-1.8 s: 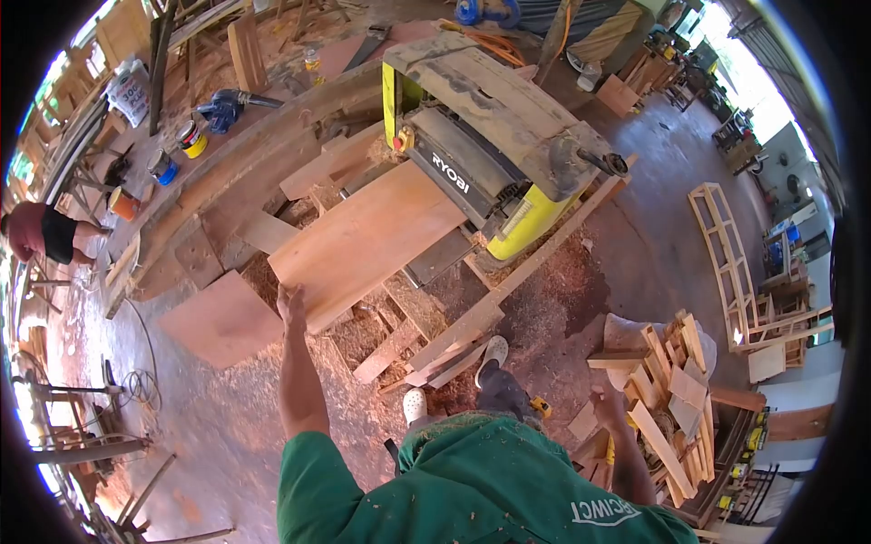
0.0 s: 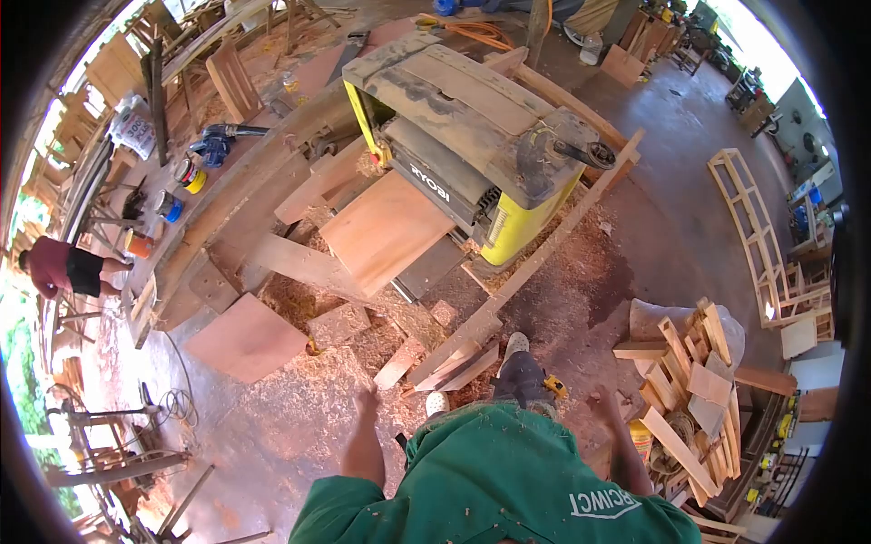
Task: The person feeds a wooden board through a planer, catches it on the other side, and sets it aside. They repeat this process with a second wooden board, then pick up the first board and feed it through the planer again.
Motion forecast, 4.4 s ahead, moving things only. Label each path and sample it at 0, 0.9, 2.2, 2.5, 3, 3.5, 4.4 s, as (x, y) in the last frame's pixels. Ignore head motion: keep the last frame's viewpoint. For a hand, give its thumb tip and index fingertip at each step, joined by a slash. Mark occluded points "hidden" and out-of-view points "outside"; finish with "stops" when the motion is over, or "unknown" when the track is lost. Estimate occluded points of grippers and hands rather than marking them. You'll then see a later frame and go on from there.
wide reddish wooden board: (391, 227) (391, 227) (391, 227) (494, 160) (499, 159) (503, 158) (560, 125)
left hand: (376, 397)/(373, 386) (399, 427)/(397, 426) (531, 398)/(530, 401) (539, 411)/(531, 410) (533, 388)/(529, 394) (544, 381)/(535, 385) (542, 407)/(538, 411)
right hand: (589, 398)/(595, 385) (614, 315)/(617, 307) (556, 105)/(557, 107) (549, 101)/(551, 108) (557, 107)/(560, 113) (576, 122)/(581, 135) (611, 118)/(614, 109)

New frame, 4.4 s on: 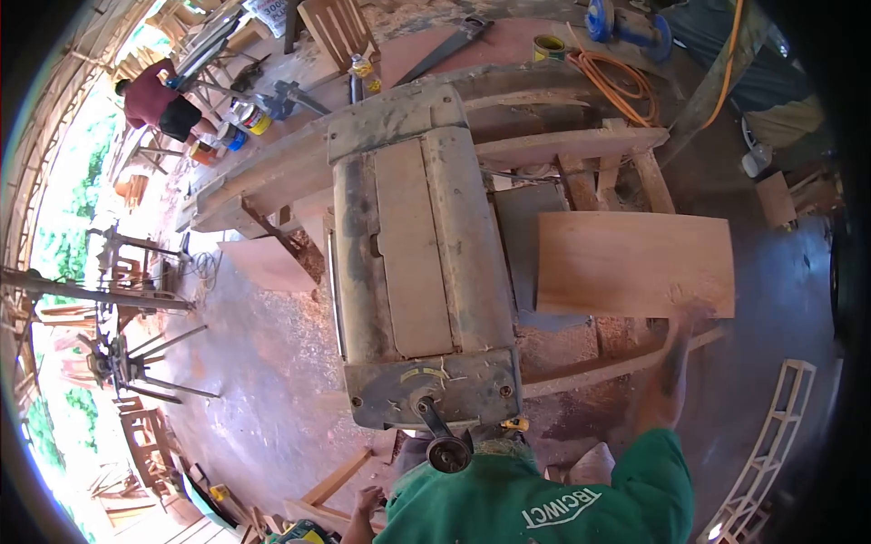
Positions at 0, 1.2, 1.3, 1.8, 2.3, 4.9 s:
wide reddish wooden board: (636, 264) (172, 455) (182, 438) (242, 384) (303, 325) (241, 376)
left hand: (381, 486)/(382, 485) (212, 462)/(221, 436) (196, 443)/(199, 424) (198, 392)/(212, 393) (256, 327)/(267, 328) (319, 409)/(321, 407)
right hand: (694, 302)/(704, 297) (221, 467)/(233, 466) (194, 444)/(206, 435) (211, 366)/(215, 350) (325, 455)/(326, 448) (485, 492)/(494, 492)

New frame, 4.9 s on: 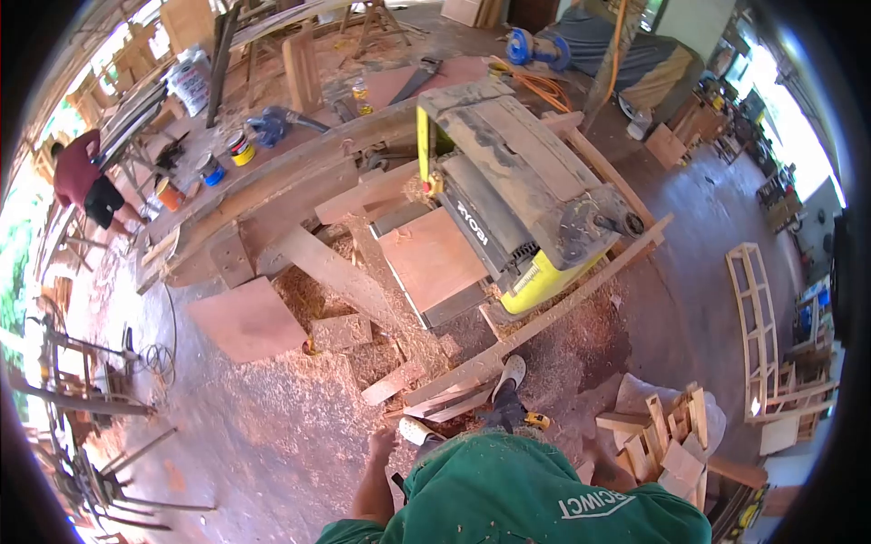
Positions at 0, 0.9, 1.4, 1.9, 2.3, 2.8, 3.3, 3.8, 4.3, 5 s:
wide reddish wooden board: (433, 258) (433, 258) (433, 258) (433, 258) (433, 258) (433, 258) (584, 181) (615, 162) (705, 192) (508, 421)
left hand: (394, 432)/(392, 431) (395, 456)/(396, 459) (388, 436)/(390, 437) (392, 444)/(396, 445) (391, 440)/(394, 442) (423, 463)/(421, 461) (477, 471)/(474, 473) (474, 474)/(471, 476) (521, 392)/(517, 376) (520, 434)/(522, 423)
right hand: (581, 438)/(585, 437) (595, 404)/(596, 401) (587, 421)/(589, 414) (593, 423)/(597, 423) (596, 409)/(601, 406) (636, 249)/(635, 248) (609, 195)/(598, 202) (623, 204)/(628, 203) (745, 274)/(737, 275) (529, 456)/(520, 458)

